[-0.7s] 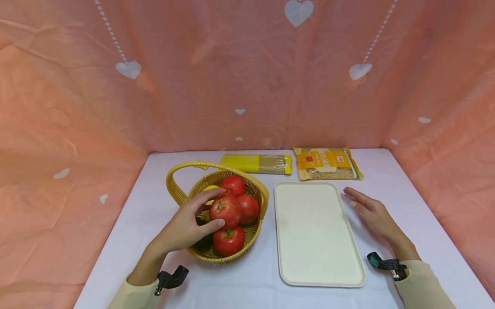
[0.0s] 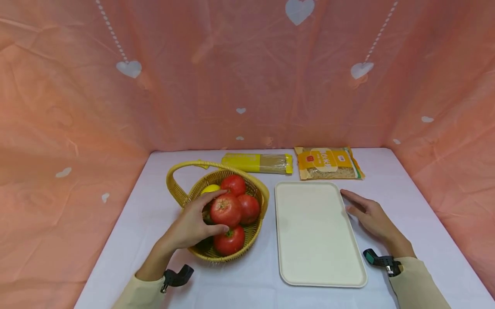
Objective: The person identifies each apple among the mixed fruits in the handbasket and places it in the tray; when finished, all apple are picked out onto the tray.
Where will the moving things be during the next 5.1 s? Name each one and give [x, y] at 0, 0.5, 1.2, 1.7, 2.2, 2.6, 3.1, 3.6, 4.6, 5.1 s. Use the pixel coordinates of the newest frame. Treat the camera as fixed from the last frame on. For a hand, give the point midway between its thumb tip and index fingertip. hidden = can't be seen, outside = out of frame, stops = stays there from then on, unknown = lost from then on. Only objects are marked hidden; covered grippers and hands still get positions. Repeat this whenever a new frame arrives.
red apple: [226, 210] [231, 215] [275, 232] [314, 223] [329, 208] [330, 202] stops
left hand: [226, 210] [229, 213] [273, 229] [315, 220] [329, 206] [329, 199] [331, 200] [328, 197] [249, 239] [210, 233]

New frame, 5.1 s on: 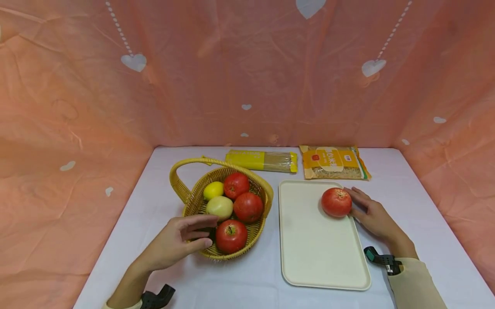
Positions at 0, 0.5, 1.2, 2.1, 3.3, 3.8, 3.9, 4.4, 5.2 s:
red apple: [231, 236] [234, 235] [235, 234] [244, 239] [317, 220] [312, 208] [311, 206] [308, 201] [307, 202]
left hand: [212, 231] [230, 234] [235, 234] [243, 237] [318, 218] [312, 204] [310, 203] [307, 197] [301, 238]

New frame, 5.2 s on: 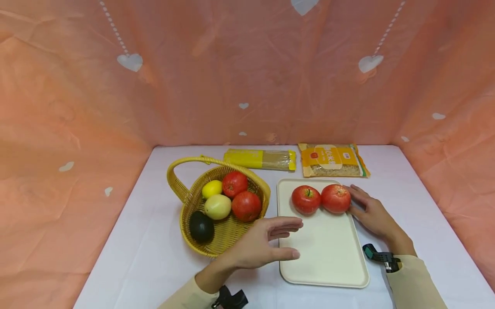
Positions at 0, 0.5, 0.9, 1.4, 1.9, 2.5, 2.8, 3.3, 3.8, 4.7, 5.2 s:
red apple: [246, 206] [246, 206] [246, 206] [247, 207] [247, 210] [247, 211] [246, 209] [236, 202] [234, 214] [315, 248] [339, 238]
left hand: [298, 236] [240, 214] [241, 201] [246, 201] [246, 212] [246, 210] [246, 208] [237, 200] [233, 213] [314, 247] [340, 238]

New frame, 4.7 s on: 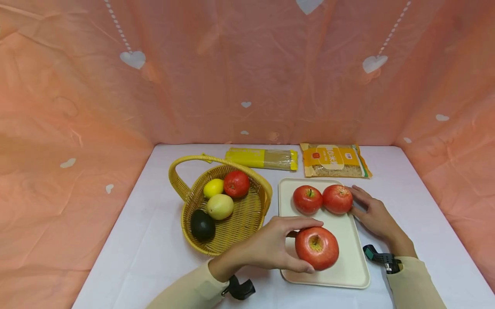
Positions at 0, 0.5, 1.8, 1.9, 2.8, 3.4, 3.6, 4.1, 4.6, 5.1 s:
red apple: [316, 248] [340, 239] [347, 239] stops
red apple: [236, 184] [236, 184] [236, 184] [236, 184] [236, 184] [237, 184] [239, 187] [248, 193] [248, 198] [241, 199]
left hand: [316, 247] [342, 238] [340, 232] [337, 234] [240, 194] [240, 181] [241, 190] [251, 199] [246, 203] [242, 198]

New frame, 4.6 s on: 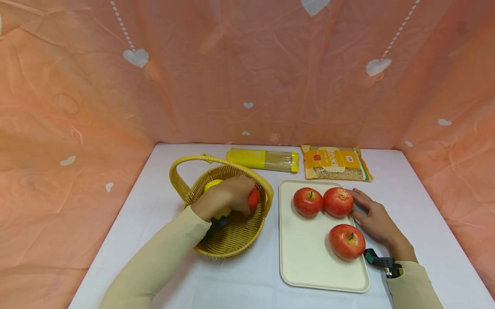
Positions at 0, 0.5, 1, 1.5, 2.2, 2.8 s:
red apple: [248, 199] [241, 199] [236, 212] [261, 237] [307, 246] [309, 234]
left hand: [247, 204] [243, 199] [238, 213] [261, 237] [309, 245] [311, 231]

